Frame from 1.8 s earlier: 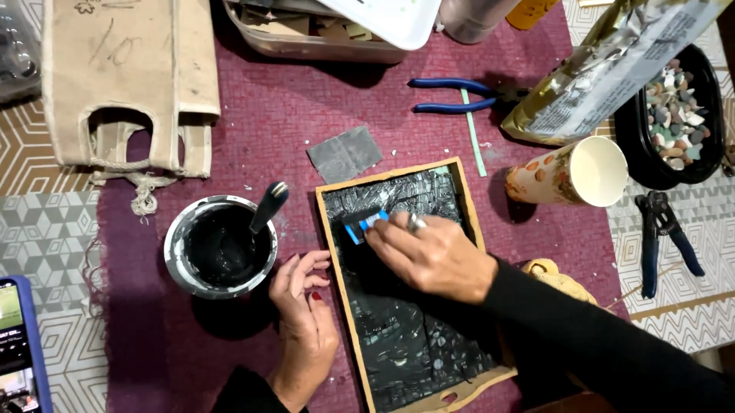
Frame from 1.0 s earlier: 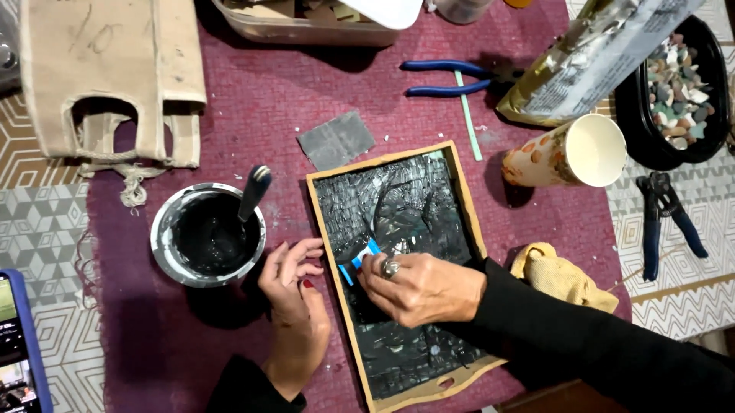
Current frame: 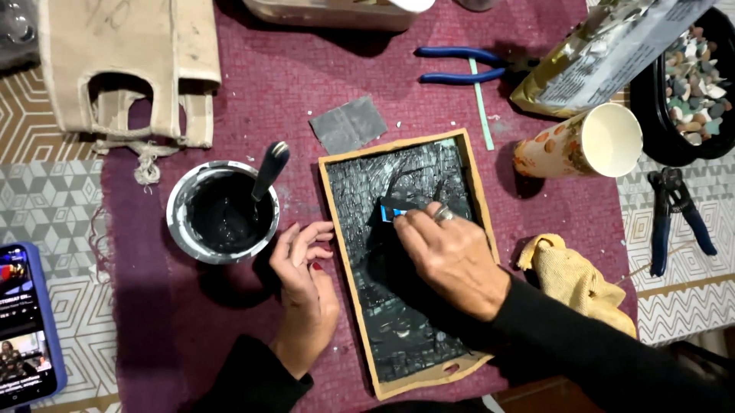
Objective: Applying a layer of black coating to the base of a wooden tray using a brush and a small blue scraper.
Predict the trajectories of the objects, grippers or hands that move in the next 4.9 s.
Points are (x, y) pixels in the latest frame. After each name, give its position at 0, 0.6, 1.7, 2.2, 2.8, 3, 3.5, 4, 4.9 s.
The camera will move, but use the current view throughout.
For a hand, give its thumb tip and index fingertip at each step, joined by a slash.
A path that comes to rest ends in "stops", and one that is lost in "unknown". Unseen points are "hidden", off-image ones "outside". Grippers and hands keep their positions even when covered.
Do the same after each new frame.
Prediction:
small blue scraper: (397, 210) (373, 272) (413, 257) (385, 281) (382, 302) (383, 312) (401, 320) (409, 286) (389, 321)
right hand: (408, 237)/(400, 216) (388, 294)/(373, 282) (429, 284)/(414, 271) (399, 310)/(384, 294) (408, 331)/(388, 314) (408, 342)/(394, 328) (421, 346)/(408, 336) (416, 310)/(405, 296) (410, 359)/(397, 344)

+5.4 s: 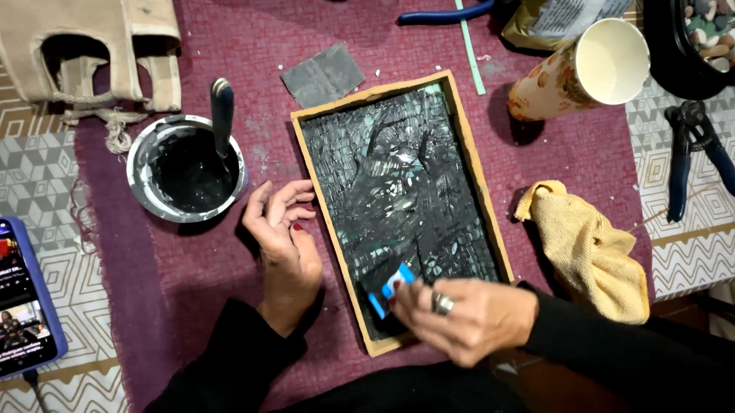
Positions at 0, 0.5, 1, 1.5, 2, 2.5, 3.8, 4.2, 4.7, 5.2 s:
small blue scraper: (388, 287) (379, 269) (384, 300) (408, 218) (421, 193) (404, 108) (366, 120) (366, 138) (420, 102) (428, 131)
right hand: (414, 308)/(392, 299) (399, 300)/(383, 288) (407, 340)/(387, 323) (421, 234)/(418, 227) (444, 207)/(433, 197) (417, 130)/(405, 117) (385, 146)/(368, 129) (382, 169)/(364, 152) (432, 127)/(424, 111) (444, 151)/(432, 137)

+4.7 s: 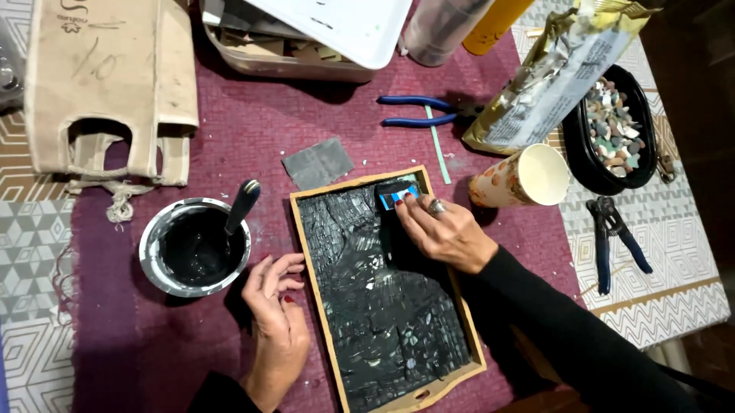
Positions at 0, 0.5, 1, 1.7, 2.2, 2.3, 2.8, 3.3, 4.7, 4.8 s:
small blue scraper: (397, 195) (403, 218) (364, 216) (402, 196) (403, 193) (403, 199) (425, 233) (493, 324) (557, 331) (557, 326)
wooden tray with black-coated base: (386, 294) (386, 294) (386, 294) (386, 294) (386, 294) (386, 294) (386, 294) (386, 294) (457, 319) (481, 357)
left hand: (291, 311)/(273, 260) (290, 310)/(270, 259) (290, 308)/(273, 258) (292, 308)/(273, 259) (291, 308)/(274, 258) (291, 308)/(274, 258) (293, 306)/(272, 258) (298, 291)/(287, 235) (344, 252)/(342, 222) (335, 307)/(348, 240)
right hand: (407, 216)/(401, 203) (417, 235)/(407, 223) (383, 231)/(372, 221) (413, 218)/(404, 204) (414, 214)/(405, 202) (417, 217)/(407, 206) (455, 244)/(443, 238) (502, 344)/(505, 340) (571, 356)/(552, 331) (576, 350)/(564, 328)

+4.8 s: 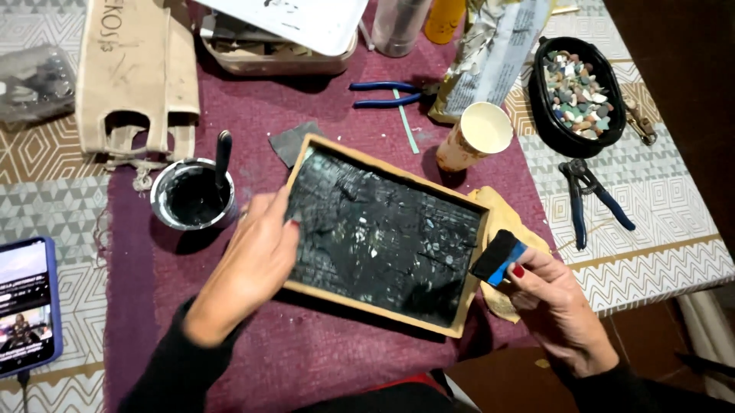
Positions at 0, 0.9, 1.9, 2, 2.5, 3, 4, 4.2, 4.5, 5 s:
small blue scraper: (498, 258) (312, 112) (304, 174) (295, 192) (277, 202) (95, 197) (118, 208) (134, 201) (138, 191) (65, 202)
wooden tray with black-coated base: (381, 235) (324, 202) stops
spoon with dark handle: (222, 166) (222, 166) (222, 166) (222, 166) (222, 166) (231, 155) (200, 205) (202, 205) (191, 214) (249, 178)
left hand: (291, 229)/(301, 178) (323, 376)/(325, 339) (293, 238)/(288, 211) (291, 236)/(283, 211) (271, 241)/(270, 224) (96, 237)/(110, 230) (120, 227)/(123, 225) (133, 224)/(137, 221) (139, 215)/(146, 215) (72, 222)/(70, 226)
right hand: (516, 277)/(506, 260) (332, 112)/(332, 116) (313, 198)/(317, 193) (303, 210)/(305, 212) (292, 227)/(293, 229) (210, 166)/(211, 141) (191, 211)/(184, 202) (186, 210)/(183, 205) (176, 223)/(167, 216) (265, 154)/(264, 161)

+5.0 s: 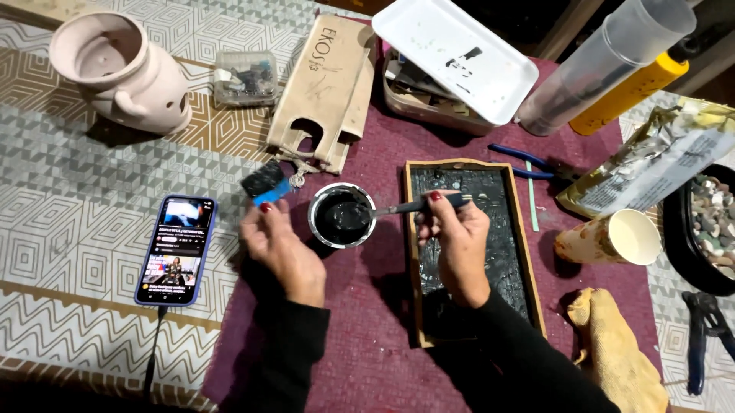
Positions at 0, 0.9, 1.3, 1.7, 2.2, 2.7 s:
small blue scraper: (266, 185) (473, 241) (464, 241) (460, 247) (452, 255) (451, 280)
spoon with dark handle: (404, 208) (526, 338) (502, 346) (515, 342) (515, 346) (536, 350)
left hand: (265, 201)/(262, 204) (456, 247)/(452, 237) (449, 244)/(448, 233) (443, 247)/(444, 236) (438, 252)/(443, 240) (441, 271)/(447, 265)
right hand: (435, 193)/(428, 197) (549, 377)/(545, 358) (528, 397)/(515, 375) (537, 393)/(524, 366) (539, 410)/(526, 376) (539, 397)/(552, 383)

